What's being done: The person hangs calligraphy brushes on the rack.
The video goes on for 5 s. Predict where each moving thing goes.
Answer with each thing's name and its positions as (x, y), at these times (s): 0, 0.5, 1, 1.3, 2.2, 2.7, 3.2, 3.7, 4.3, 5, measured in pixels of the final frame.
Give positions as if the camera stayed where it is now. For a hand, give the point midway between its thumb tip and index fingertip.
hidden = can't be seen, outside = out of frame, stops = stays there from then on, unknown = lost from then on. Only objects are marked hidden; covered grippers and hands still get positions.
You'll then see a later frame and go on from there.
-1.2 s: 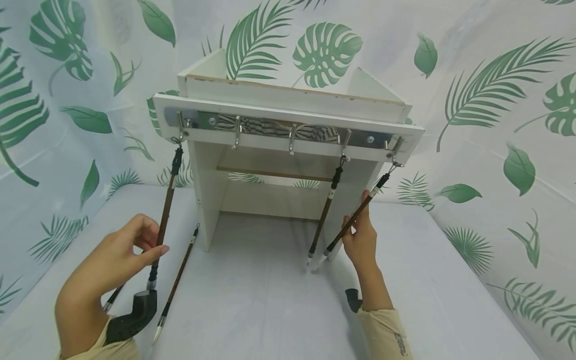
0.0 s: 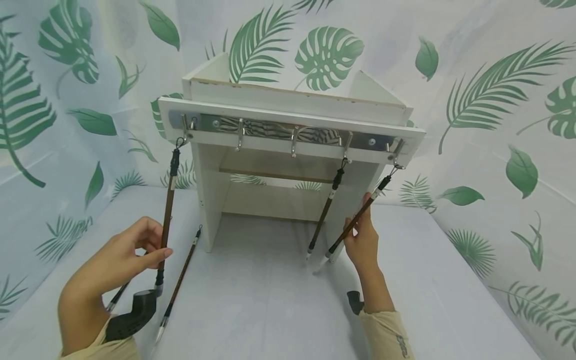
brown calligraphy brush: (167, 224) (169, 224) (171, 224) (175, 223) (190, 212) (192, 209) stops
left hand: (179, 246) (181, 245) (184, 242) (186, 242) (205, 223) (206, 224) (200, 233) (199, 251) (201, 258) (196, 250)

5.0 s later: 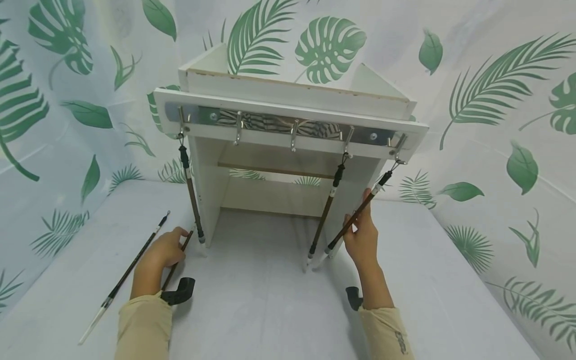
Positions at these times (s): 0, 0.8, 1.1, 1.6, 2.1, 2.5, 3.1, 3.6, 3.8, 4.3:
brown calligraphy brush: (169, 277) (177, 239) (174, 231) (170, 216) (173, 207) (177, 201) (185, 194) (196, 196) (205, 199) (206, 202)
left hand: (194, 245) (191, 222) (185, 212) (179, 198) (180, 191) (185, 188) (193, 186) (204, 189) (215, 193) (219, 195)

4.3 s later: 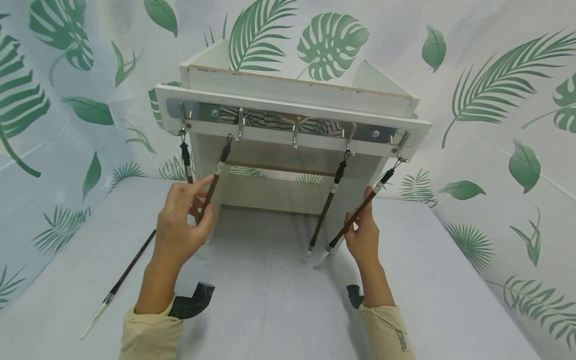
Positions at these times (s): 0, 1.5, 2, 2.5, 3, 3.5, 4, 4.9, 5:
brown calligraphy brush: (208, 199) (211, 198) (212, 200) (206, 200) (208, 200) (211, 200) (216, 201) (231, 198) (232, 198)
left hand: (220, 192) (224, 191) (225, 192) (223, 190) (225, 190) (226, 190) (231, 192) (246, 201) (247, 200)

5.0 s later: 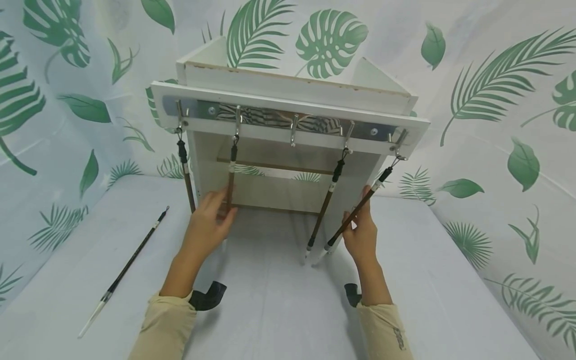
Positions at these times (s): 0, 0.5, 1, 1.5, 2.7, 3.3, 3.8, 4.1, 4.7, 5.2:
brown calligraphy brush: (128, 266) (128, 266) (128, 266) (128, 266) (128, 266) (128, 266) (131, 263) (131, 263) (142, 264) (145, 259)
left hand: (244, 199) (244, 199) (232, 192) (195, 182) (193, 194) (174, 228) (163, 236) (163, 238) (167, 238) (169, 237)

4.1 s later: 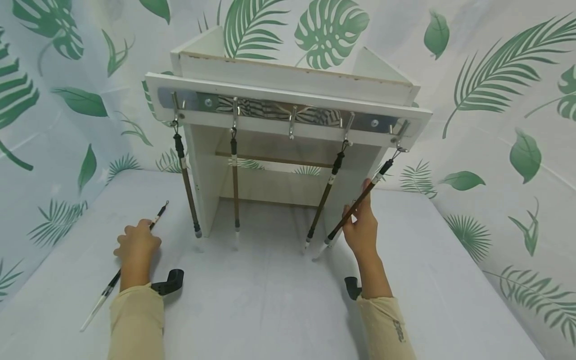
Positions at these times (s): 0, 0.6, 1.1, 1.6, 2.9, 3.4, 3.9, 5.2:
brown calligraphy brush: (130, 259) (141, 259) (144, 255) (151, 241) (161, 186) (170, 182) (204, 189) (249, 200)
left hand: (163, 233) (167, 233) (169, 232) (168, 218) (170, 172) (177, 174) (214, 183) (259, 198)

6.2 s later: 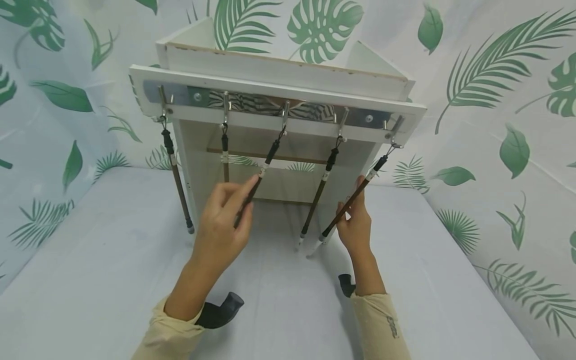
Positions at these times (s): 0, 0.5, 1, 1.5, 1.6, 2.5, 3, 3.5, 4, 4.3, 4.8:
brown calligraphy brush: (248, 199) (250, 200) (252, 200) (252, 200) (252, 200) (253, 202) (256, 203) stops

